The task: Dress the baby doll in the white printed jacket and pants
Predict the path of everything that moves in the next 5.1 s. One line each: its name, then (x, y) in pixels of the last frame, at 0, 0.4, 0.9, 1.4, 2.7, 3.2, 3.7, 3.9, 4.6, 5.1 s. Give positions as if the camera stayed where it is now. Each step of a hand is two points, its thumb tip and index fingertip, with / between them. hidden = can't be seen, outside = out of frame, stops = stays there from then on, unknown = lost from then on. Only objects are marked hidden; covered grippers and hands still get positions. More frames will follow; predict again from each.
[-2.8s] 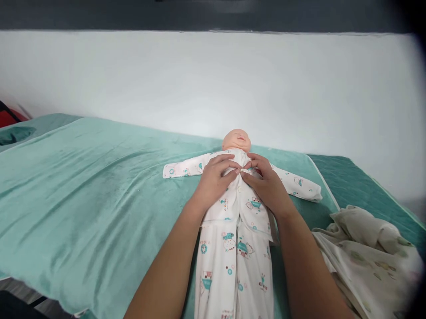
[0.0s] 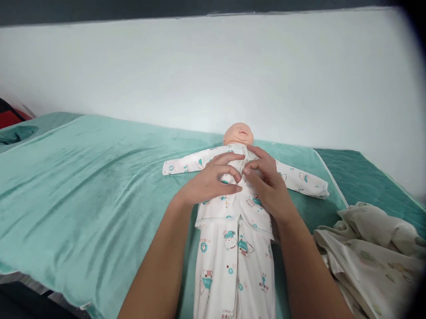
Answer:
white jacket with teal prints: (238, 188) (238, 189) (238, 189) (238, 189) (199, 178) (199, 195) stops
left hand: (241, 189)/(242, 188) (236, 186)/(241, 185) (239, 184)/(243, 185) (240, 184)/(241, 188) (180, 158)/(179, 158) (206, 155)/(212, 150) (193, 157)/(205, 152) (200, 162)/(216, 151) (200, 166)/(207, 156) (197, 160)/(203, 152)
right hand: (247, 171)/(244, 173) (240, 182)/(241, 189) (244, 185)/(240, 185) (245, 183)/(242, 186) (284, 166)/(286, 162) (267, 160)/(264, 156) (277, 160)/(269, 157) (266, 163)/(254, 152) (266, 173)/(260, 159) (215, 159)/(209, 154)

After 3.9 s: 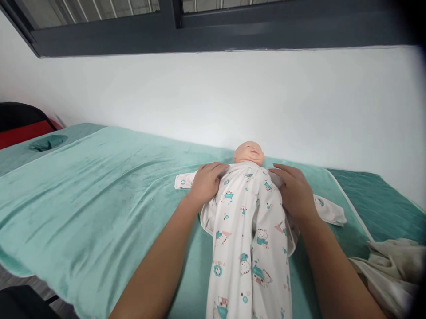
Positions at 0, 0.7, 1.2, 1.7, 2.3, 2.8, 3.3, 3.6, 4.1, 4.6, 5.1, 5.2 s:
baby doll: (249, 195) (249, 195) (246, 199) (245, 198) (265, 197) (259, 202) (250, 192) (250, 192) (250, 189) (241, 184) stops
white jacket with teal prints: (209, 209) (209, 209) (208, 209) (208, 208) (217, 205) (217, 209) (213, 202) (212, 203) (300, 216) (297, 215) (299, 217) (299, 217)
left hand: (214, 177)/(229, 168) (213, 181)/(220, 172) (211, 175)/(216, 168) (206, 171)/(208, 168) (200, 174)/(212, 166) (213, 175)/(215, 166) (208, 169)/(209, 168) (209, 172)/(212, 165) (291, 191)/(287, 187) (281, 184)/(282, 179) (287, 186)/(288, 182) (287, 185)/(288, 180)
right hand: (280, 183)/(267, 171) (279, 192)/(273, 177) (230, 176)/(223, 170) (215, 179)/(212, 174) (237, 166)/(225, 162) (226, 172)/(221, 168) (287, 184)/(284, 173) (299, 192)/(290, 179) (302, 188)/(301, 186) (306, 187)/(304, 186) (304, 184)/(302, 186) (308, 184)/(306, 186)

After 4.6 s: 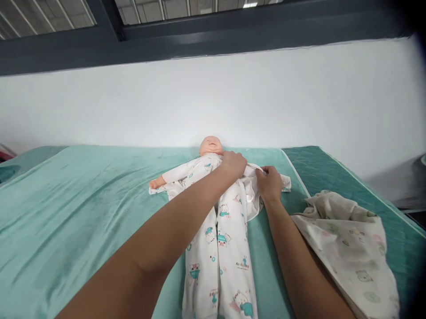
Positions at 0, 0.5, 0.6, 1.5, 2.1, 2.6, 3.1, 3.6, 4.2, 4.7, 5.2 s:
baby doll: (212, 179) (212, 178) (211, 179) (203, 179) (205, 183) (209, 187) stops
white pants with teal prints: (218, 239) (218, 239) (218, 239) (218, 239) (218, 239) (207, 237) (207, 244) (208, 248) (209, 253) (208, 249) (209, 244)
left hand: (240, 172)/(242, 167) (246, 173)/(248, 169) (245, 172)/(248, 168) (233, 165)/(237, 163) (236, 170)/(234, 163) (190, 176)/(189, 169) (193, 190)/(193, 188) (194, 191)/(201, 193) (187, 188)/(192, 189) (183, 186)/(185, 177) (186, 181)/(190, 174)
right hand: (260, 171)/(260, 170) (258, 168)/(259, 170) (261, 168)/(261, 169) (267, 169)/(270, 168) (265, 169)/(261, 162) (219, 182)/(219, 168) (212, 192)/(213, 170) (209, 194)/(212, 185) (230, 197)/(241, 213) (220, 209)/(233, 212) (218, 201)/(232, 208)

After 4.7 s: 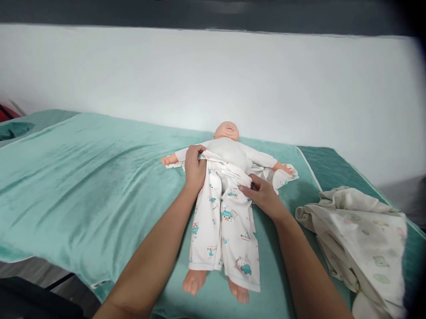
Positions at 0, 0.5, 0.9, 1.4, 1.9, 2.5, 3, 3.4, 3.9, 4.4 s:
white pants with teal prints: (224, 219) (224, 215) (229, 214) (229, 223) (227, 233) (225, 217) (226, 225) (226, 226) (224, 227) (225, 235)
left hand: (202, 161)/(206, 151) (205, 156)/(210, 149) (207, 164)/(211, 159) (208, 197)/(206, 195) (210, 197)/(206, 194) (212, 184)/(208, 177) (211, 214)/(209, 215) (212, 223)/(208, 214) (210, 230)/(209, 227) (218, 265)/(208, 249)
right hand: (239, 185)/(249, 190) (236, 178)/(248, 187) (238, 174)/(250, 186) (244, 181)/(248, 188) (245, 209)/(257, 220) (232, 204)/(240, 204) (237, 201)/(241, 202) (242, 218)/(246, 223) (228, 267)/(239, 239) (233, 258)/(243, 244)

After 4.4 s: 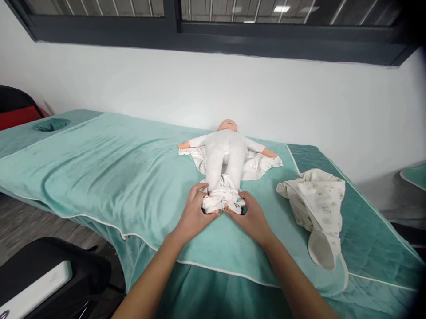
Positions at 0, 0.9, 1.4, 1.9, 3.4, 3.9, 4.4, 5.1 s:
baby doll: (226, 151) (226, 151) (226, 151) (226, 151) (218, 139) (173, 135) (163, 141) (152, 135)
white jacket with teal prints: (252, 164) (252, 164) (252, 164) (252, 164) (252, 164) (252, 164) (252, 164) (242, 162)
white pants with teal prints: (222, 198) (218, 232) (231, 186) (284, 180) (183, 171) (183, 171) (183, 171) (196, 207)
left hand: (217, 210)/(210, 200) (185, 238)/(193, 238) (239, 160)/(235, 148) (263, 118)/(224, 111) (214, 139)/(219, 146) (159, 127)/(166, 136) (150, 134)/(149, 141) (218, 155)/(227, 146)
right hand: (227, 208)/(234, 201) (267, 242)/(266, 233) (293, 178)/(299, 154) outside/(424, 77) unknown

